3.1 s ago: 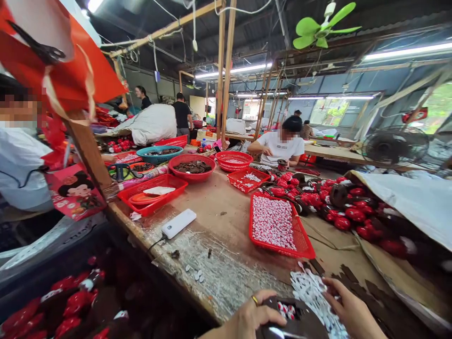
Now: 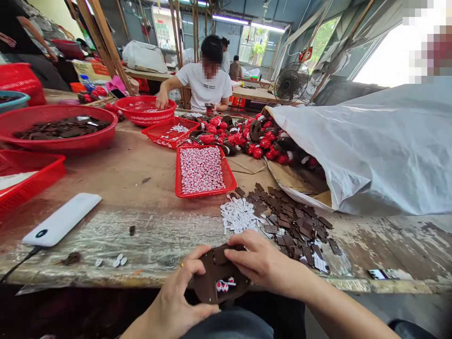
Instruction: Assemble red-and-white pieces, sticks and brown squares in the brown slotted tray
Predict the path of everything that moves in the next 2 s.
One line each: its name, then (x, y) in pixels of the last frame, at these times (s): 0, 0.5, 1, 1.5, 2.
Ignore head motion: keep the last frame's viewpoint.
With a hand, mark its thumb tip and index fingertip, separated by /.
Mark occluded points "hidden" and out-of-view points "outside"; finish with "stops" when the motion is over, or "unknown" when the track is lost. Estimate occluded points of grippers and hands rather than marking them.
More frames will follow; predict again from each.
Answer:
small brown cover plate: hidden hidden hidden (256, 246) (230, 279)
left hand: (208, 298)/(202, 275) (210, 298)/(212, 267) unknown
right hand: (233, 264)/(223, 258) (224, 253)/(218, 246) (272, 233)/(269, 234) (262, 248)/(257, 242) (243, 286)/(234, 279)

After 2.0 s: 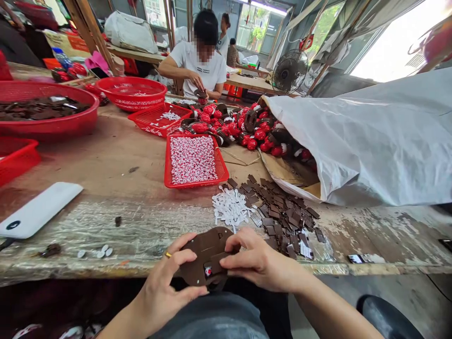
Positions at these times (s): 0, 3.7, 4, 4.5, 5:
red toy with brown oval slotted tray base: hidden hidden (198, 239) (199, 249) (204, 262)
right hand: (230, 273)/(222, 266) (281, 149)/(284, 148) (252, 172)/(253, 161) (214, 221)/(216, 223) (192, 165)/(196, 167)

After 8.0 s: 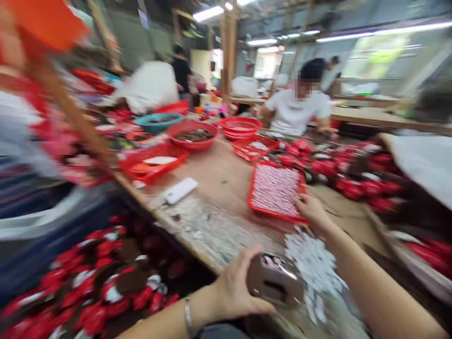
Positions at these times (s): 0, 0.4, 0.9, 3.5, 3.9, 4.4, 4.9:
red toy with brown oval slotted tray base: (275, 280) (270, 287) (270, 287) (270, 287) (269, 292) (275, 290) (275, 295)
bunch of red-and-white pieces: (272, 263) (269, 268) (271, 270) (270, 269) (272, 276) (275, 272) (276, 275)
bunch of red-and-white pieces: hidden hidden hidden (271, 302) (274, 312) (277, 307) (278, 311)
left hand: (273, 319)/(262, 252) (258, 304)/(256, 252) (257, 305)/(257, 255) (270, 317)/(266, 274) (266, 312)/(259, 276) (258, 305)/(261, 271) (265, 313)/(257, 267)

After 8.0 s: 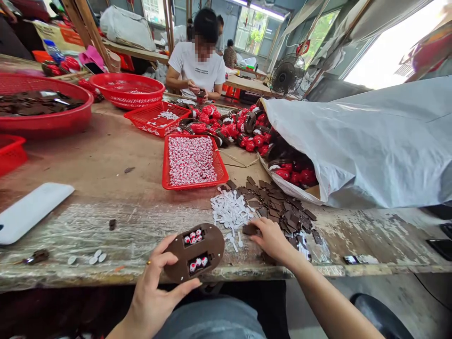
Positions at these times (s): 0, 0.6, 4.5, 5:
red toy with brown oval slotted tray base: (194, 252) (202, 249) hidden hidden
left hand: (189, 270)/(173, 263) (201, 270)/(181, 257) unknown
right hand: (253, 233)/(248, 225) (228, 232)/(225, 232) unknown

